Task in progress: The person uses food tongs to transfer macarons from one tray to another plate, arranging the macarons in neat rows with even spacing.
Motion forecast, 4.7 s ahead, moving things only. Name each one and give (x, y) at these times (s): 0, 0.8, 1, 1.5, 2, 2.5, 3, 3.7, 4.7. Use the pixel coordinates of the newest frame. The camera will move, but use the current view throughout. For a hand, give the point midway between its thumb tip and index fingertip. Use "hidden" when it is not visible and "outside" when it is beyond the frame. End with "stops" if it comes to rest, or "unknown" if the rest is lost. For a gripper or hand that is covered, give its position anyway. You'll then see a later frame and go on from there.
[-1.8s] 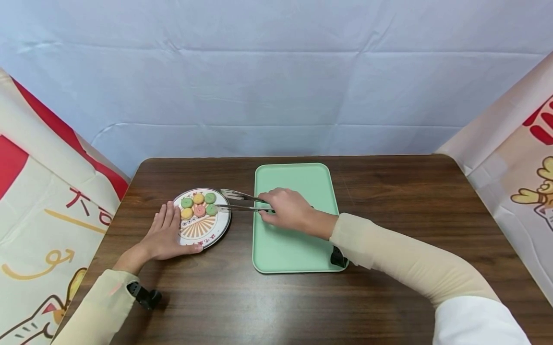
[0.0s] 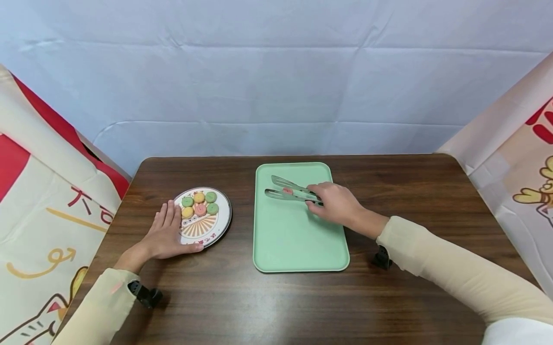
metal food tongs: (296, 192) (308, 194) (308, 194) (307, 195) (304, 195) (303, 195) (301, 195) (301, 195) (297, 192)
right hand: (313, 197) (324, 199) (324, 199) (322, 200) (319, 200) (319, 200) (317, 200) (316, 199) (313, 197)

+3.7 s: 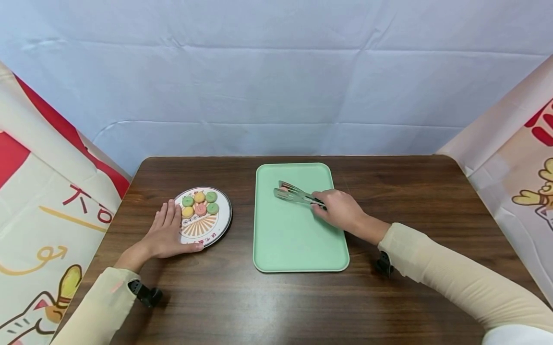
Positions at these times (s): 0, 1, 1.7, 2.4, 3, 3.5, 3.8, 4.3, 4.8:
metal food tongs: (302, 196) (298, 193) (291, 195) (285, 197) (279, 199) (273, 200) (265, 202) (254, 206) (247, 209)
pink macaron: (283, 190) (279, 187) (272, 190) (265, 192) (258, 195) (251, 197) (244, 200) (233, 204) (226, 208)
right hand: (317, 200) (314, 198) (308, 200) (303, 201) (297, 203) (291, 203) (284, 205) (274, 209) (267, 212)

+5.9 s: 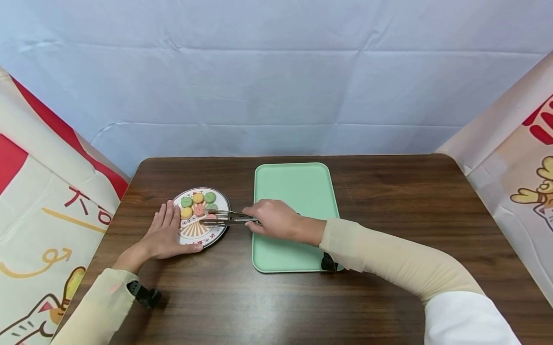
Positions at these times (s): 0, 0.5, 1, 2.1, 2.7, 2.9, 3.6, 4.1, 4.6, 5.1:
metal food tongs: (232, 218) (232, 218) (232, 219) (231, 219) (231, 218) (232, 218) (232, 215) (241, 210) (257, 206) (270, 202)
right hand: (252, 218) (252, 221) (253, 222) (249, 221) (250, 221) (251, 221) (252, 216) (261, 212) (277, 210) (289, 206)

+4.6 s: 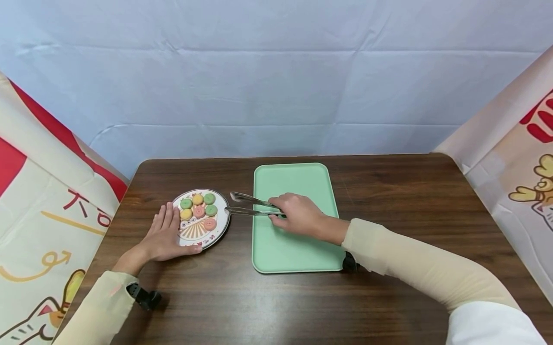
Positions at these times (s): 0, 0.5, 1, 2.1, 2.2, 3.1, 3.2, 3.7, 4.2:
metal food tongs: (257, 207) (269, 202) (287, 197) (331, 193) (337, 193) (376, 196) (381, 197) (401, 205) (408, 206)
right hand: (276, 210) (288, 206) (304, 202) (348, 201) (353, 201) (392, 206) (398, 207) (418, 214) (426, 216)

